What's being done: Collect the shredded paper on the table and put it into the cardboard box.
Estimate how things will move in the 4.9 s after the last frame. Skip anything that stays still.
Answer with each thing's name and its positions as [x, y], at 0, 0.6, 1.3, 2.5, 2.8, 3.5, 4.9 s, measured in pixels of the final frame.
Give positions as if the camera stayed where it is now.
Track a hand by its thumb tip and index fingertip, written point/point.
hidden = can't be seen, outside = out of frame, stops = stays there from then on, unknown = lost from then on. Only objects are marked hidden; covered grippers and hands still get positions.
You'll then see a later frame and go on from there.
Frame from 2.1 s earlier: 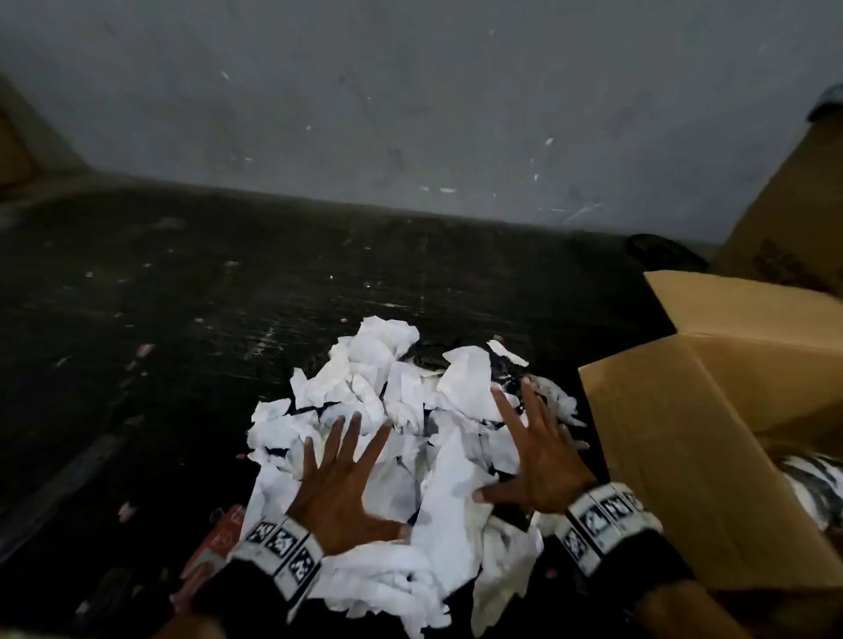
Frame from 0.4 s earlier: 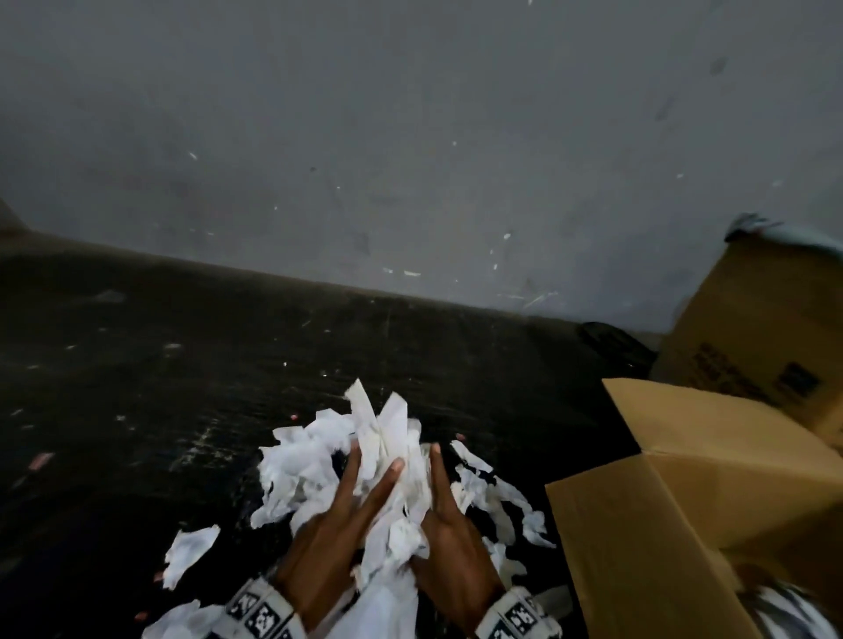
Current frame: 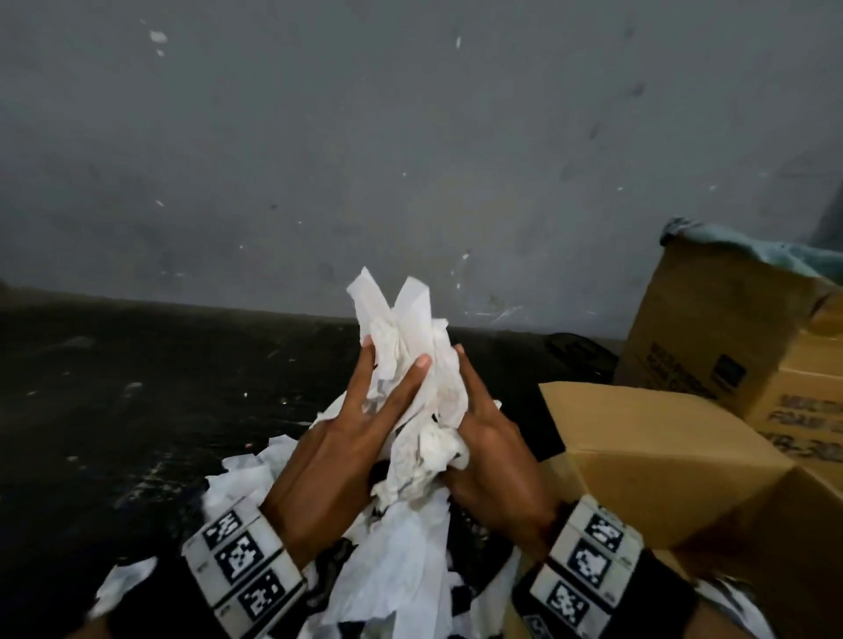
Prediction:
bunch of white shredded paper: [490, 511] outside outside hidden hidden hidden hidden
bunch of white and black shredded paper: hidden hidden hidden [276, 514] [276, 514] [296, 498] [802, 520]

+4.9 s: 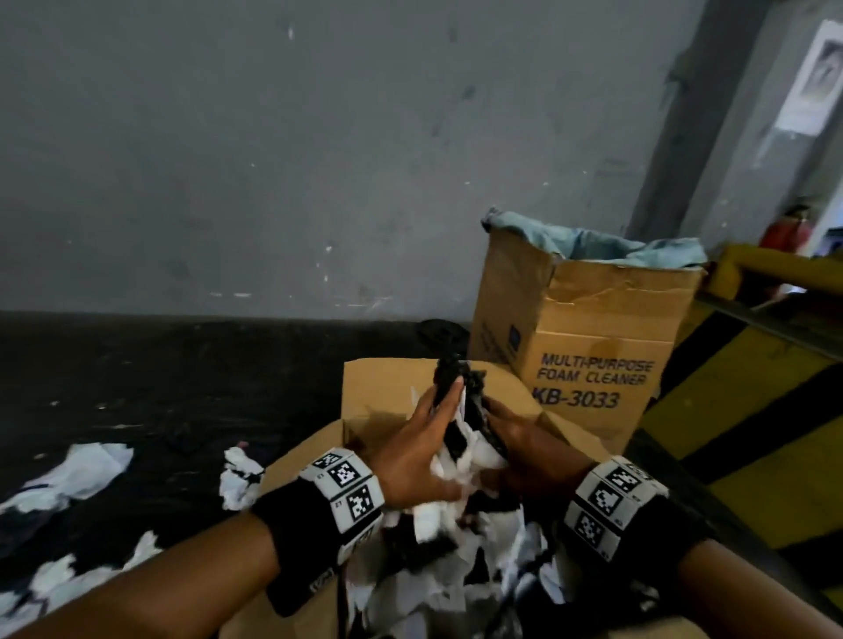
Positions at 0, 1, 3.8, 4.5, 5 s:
bunch of white shredded paper: hidden outside [316, 400] [441, 521] [441, 521]
left hand: [473, 488]/[463, 372] outside [212, 427]/[192, 320] [438, 495]/[457, 420] [162, 501]/[199, 403]
right hand: [466, 475]/[455, 393] outside/[7, 494] [258, 425]/[250, 355] [467, 470]/[470, 408] [232, 412]/[266, 348]

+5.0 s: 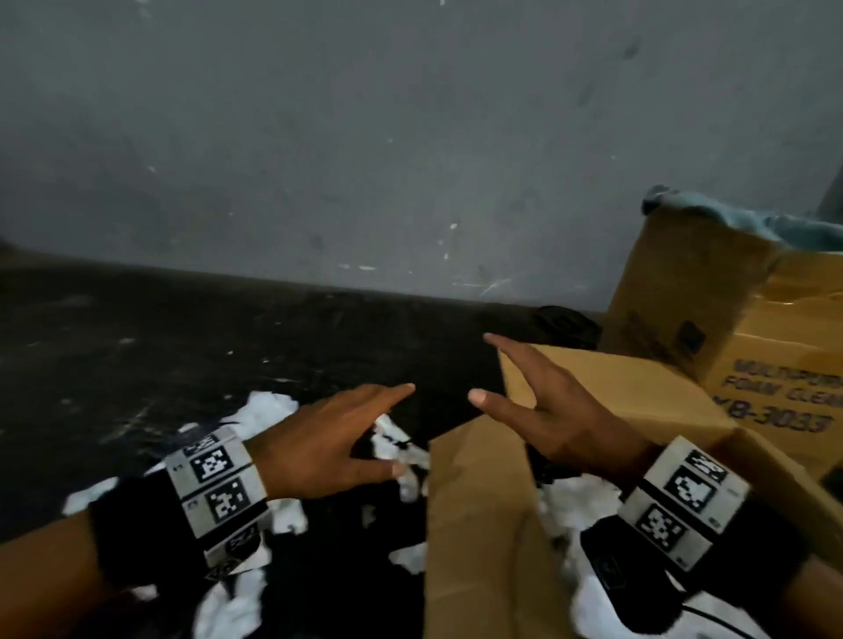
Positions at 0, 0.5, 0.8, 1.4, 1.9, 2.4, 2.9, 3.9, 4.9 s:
bunch of white shredded paper: hidden [246, 498] [246, 498] [246, 498] [270, 480] [255, 481] [247, 494] [229, 518] [513, 404]
left hand: [408, 469]/[418, 376] [128, 542]/[131, 476] [162, 526]/[165, 478] [224, 435]/[222, 404] [259, 442]/[276, 445] [177, 534]/[197, 459] [161, 556]/[195, 458] [213, 563]/[235, 488] [506, 443]/[522, 366]
right hand: [471, 391]/[483, 329] [278, 533]/[337, 486] [331, 514]/[385, 497] [370, 433]/[414, 423] [303, 453]/[312, 465] [281, 426]/[291, 417] [292, 470]/[352, 435] [219, 536]/[236, 478] [505, 438]/[502, 359]

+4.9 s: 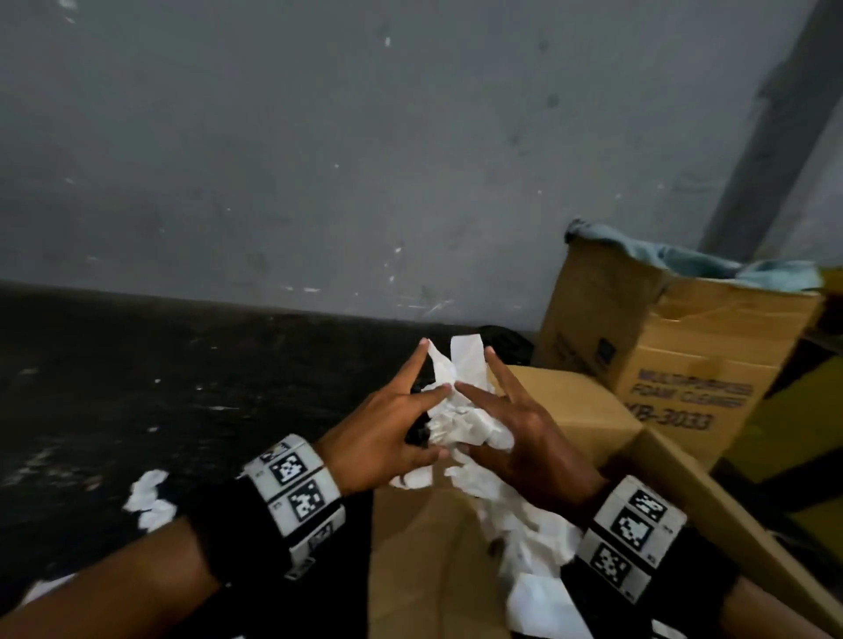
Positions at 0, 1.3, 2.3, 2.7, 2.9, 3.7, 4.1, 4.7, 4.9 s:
bunch of white shredded paper: hidden outside [151, 593] [162, 571] [172, 565] [143, 594] [117, 621] [139, 617] [127, 625]
left hand: [456, 451]/[469, 380] outside/[48, 619] outside/[92, 561] [125, 541]/[142, 506] [158, 533]/[177, 482] [107, 551]/[132, 533] outside/[118, 556] outside/[151, 583] [111, 627]/[155, 587]
right hand: [455, 446]/[450, 374] outside/[182, 622] [218, 519]/[257, 478] [186, 555]/[219, 487] [192, 546]/[213, 473] [178, 553]/[172, 537] outside/[155, 567] outside/[146, 598] [153, 628]/[131, 592]

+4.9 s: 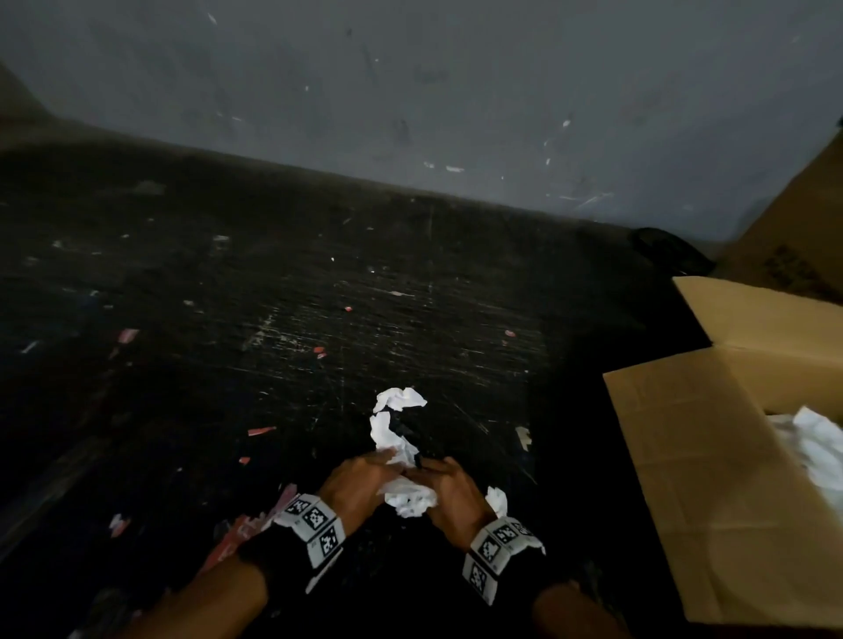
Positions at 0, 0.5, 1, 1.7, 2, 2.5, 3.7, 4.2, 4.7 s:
bunch of white shredded paper: [406, 485] [680, 375] outside hidden hidden hidden hidden hidden hidden
white paper scrap: [497, 501] [497, 501] [497, 501] [497, 501] [463, 506] [417, 450] outside hidden hidden
white paper scrap: [400, 398] [400, 398] [400, 398] [400, 398] [400, 398] [412, 405] outside hidden hidden
left hand: [398, 486]/[416, 457] [662, 390]/[679, 360] outside [548, 548]/[511, 471] [476, 490]/[470, 471] [427, 441]/[419, 398] outside unknown
right hand: [433, 493]/[402, 459] [693, 399]/[670, 367] outside [742, 468]/[751, 400] [766, 482]/[777, 401] [762, 480]/[767, 397] outside unknown

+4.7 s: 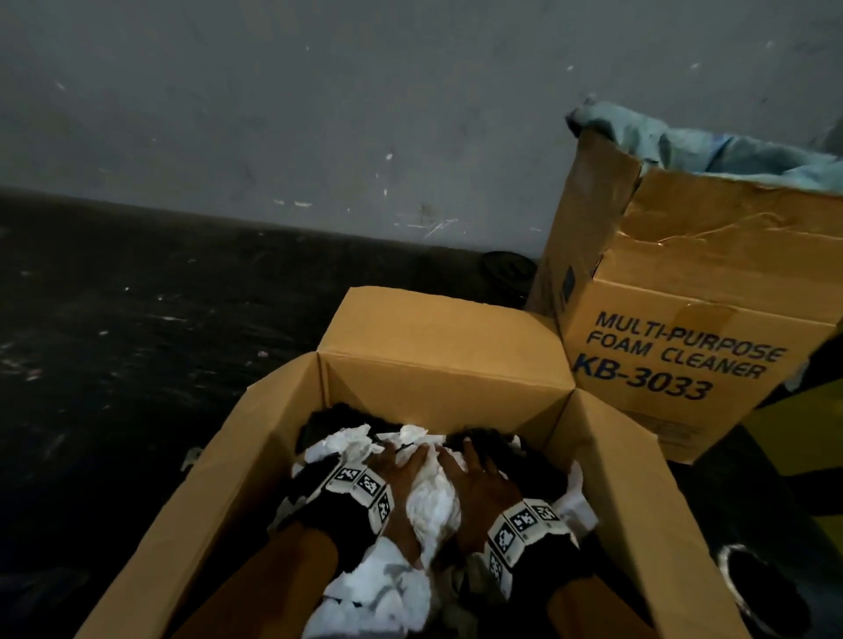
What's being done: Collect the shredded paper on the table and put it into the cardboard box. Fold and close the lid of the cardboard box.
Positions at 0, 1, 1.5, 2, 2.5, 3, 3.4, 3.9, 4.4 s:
open brown cardboard box: [428, 474] [428, 474] [428, 474] [428, 474] [428, 474] [397, 528] [400, 523] [433, 503] [426, 438]
left hand: [446, 530]/[438, 433] [417, 606]/[421, 458] [427, 525]/[428, 433] [441, 604]/[467, 457] outside outside/[91, 606] outside [229, 631]/[281, 503] [356, 363]/[319, 305]
right hand: [431, 525]/[444, 434] [413, 577]/[447, 458] [409, 524]/[441, 440] [495, 573]/[480, 465] outside outside outside outside/[461, 629] [518, 388]/[540, 321]

